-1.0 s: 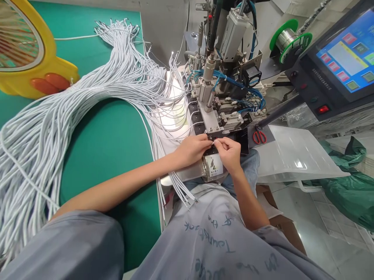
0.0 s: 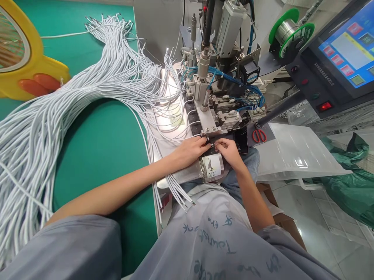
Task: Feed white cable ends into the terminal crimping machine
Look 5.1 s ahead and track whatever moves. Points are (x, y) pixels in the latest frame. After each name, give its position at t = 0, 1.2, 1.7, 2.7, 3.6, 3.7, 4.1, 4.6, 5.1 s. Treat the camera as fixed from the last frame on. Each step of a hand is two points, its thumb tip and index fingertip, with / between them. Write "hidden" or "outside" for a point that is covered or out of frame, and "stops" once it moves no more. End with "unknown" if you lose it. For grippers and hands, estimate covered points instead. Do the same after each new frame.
white cable: (212, 145) (198, 139) (194, 124) (194, 124) (194, 124) (194, 124) (194, 124) (194, 124) hidden
white cable: hidden hidden (194, 184) (212, 149) (212, 149) (211, 149) (211, 147) stops
left hand: (205, 148)/(208, 147) (191, 146)/(193, 148) (212, 157)/(207, 163) (209, 148)/(212, 153) (207, 148)/(208, 154) (209, 149)/(210, 154) (207, 150)/(204, 154) (203, 148)/(205, 150) (203, 149)/(210, 148)
right hand: (215, 144)/(215, 146) (218, 157)/(215, 161) (199, 184)/(196, 186) (217, 149)/(212, 152) (214, 148)/(212, 151) (214, 147)/(211, 150) (213, 148)/(212, 154) (219, 145)/(215, 146) (215, 145)/(215, 147)

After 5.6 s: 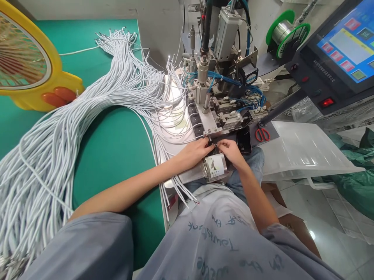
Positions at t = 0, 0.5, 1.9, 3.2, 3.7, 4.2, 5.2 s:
white cable: (214, 145) (211, 147) (201, 138) (197, 126) (197, 126) (197, 126) hidden
white cable: hidden hidden (181, 192) (215, 149) (214, 150) (215, 150) (216, 144)
left hand: (207, 149)/(211, 149) (202, 152)/(204, 152) (194, 145)/(198, 141) (212, 150)/(215, 152) (207, 150)/(210, 154) (210, 151)/(212, 154) (206, 148)/(212, 147)
right hand: (217, 145)/(216, 147) (215, 143)/(219, 149) (188, 190)/(184, 183) (218, 148)/(215, 150) (217, 148)/(217, 157) (217, 147)/(215, 154) (217, 144)/(217, 147)

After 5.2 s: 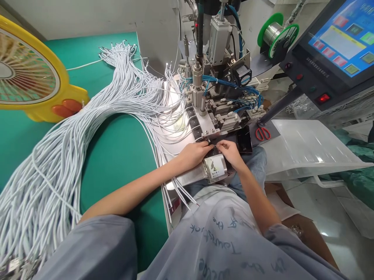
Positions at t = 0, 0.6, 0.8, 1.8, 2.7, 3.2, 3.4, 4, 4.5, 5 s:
white cable: (214, 145) (214, 146) (214, 145) (202, 145) (192, 128) stops
white cable: hidden hidden hidden hidden (217, 155) (213, 148) (213, 147) (213, 149) stops
left hand: (206, 150)/(211, 148) (205, 153)/(211, 149) (205, 153)/(211, 149) (193, 151)/(195, 153) (215, 155)/(220, 154) (210, 149)/(214, 152) (211, 150)/(217, 152) (209, 151)/(213, 155) stops
right hand: (216, 145)/(216, 148) (216, 145)/(216, 148) (215, 146)/(216, 148) (229, 144)/(229, 152) (215, 155)/(218, 156) (215, 147)/(212, 149) (216, 147)/(213, 149) (214, 148)/(212, 150) (212, 147)/(210, 147) (214, 145)/(211, 141)

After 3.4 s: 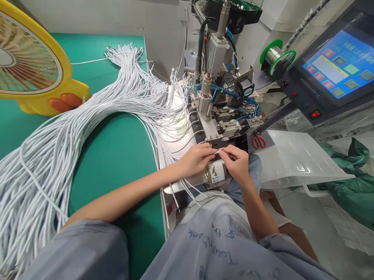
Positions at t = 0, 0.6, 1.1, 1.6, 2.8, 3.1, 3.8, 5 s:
left hand: (214, 154)/(220, 156) (212, 155)/(216, 160) (211, 155)/(215, 159) (212, 155)/(215, 157) (204, 158)/(213, 154) (204, 158)/(213, 154) (207, 157)/(212, 153) (207, 156)/(212, 153)
right hand: (220, 151)/(217, 154) (218, 152)/(215, 154) (216, 151)/(213, 152) (217, 149)/(215, 146) (218, 150)/(217, 153) stops

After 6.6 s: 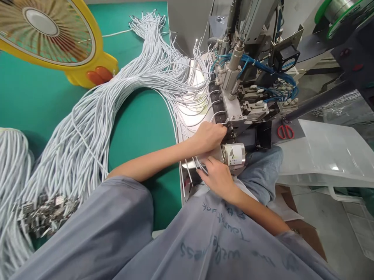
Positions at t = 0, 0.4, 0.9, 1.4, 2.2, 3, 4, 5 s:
white cable: (224, 124) (219, 110) (219, 110) (219, 110) (219, 110) (219, 110) (219, 110) hidden
white cable: (200, 165) (210, 165) (240, 133) (237, 131) (237, 133) (234, 131) (235, 129) (234, 132)
left hand: (217, 132)/(217, 136) (241, 148)/(240, 151) (235, 135)/(237, 139) (235, 134)/(233, 138) (231, 133)/(234, 140) (229, 135)/(232, 138) (233, 134)/(234, 137) (224, 136)/(230, 134)
right hand: (201, 169)/(202, 167) (211, 162)/(208, 165) (245, 134)/(240, 132) (240, 132)/(235, 132) (238, 133)/(236, 139) (237, 129)/(233, 137) (239, 128)/(238, 130) (235, 131)/(234, 134)

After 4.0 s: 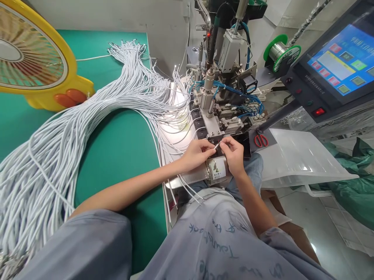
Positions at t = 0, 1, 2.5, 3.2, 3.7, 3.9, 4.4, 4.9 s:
white cable: (216, 146) (217, 148) (204, 141) (201, 128) stops
white cable: hidden hidden (193, 190) (220, 152) stops
left hand: (216, 150)/(216, 153) (209, 152)/(214, 149) (200, 148)/(201, 150) (216, 153)/(220, 157) (215, 152)/(219, 156) (214, 151)/(217, 155) (211, 151)/(210, 157) (217, 155)/(217, 158)
right hand: (220, 144)/(220, 146) (218, 147)/(218, 149) (197, 193)/(193, 195) (222, 152)/(219, 152) (221, 151)/(216, 150) (221, 150)/(217, 153) stops

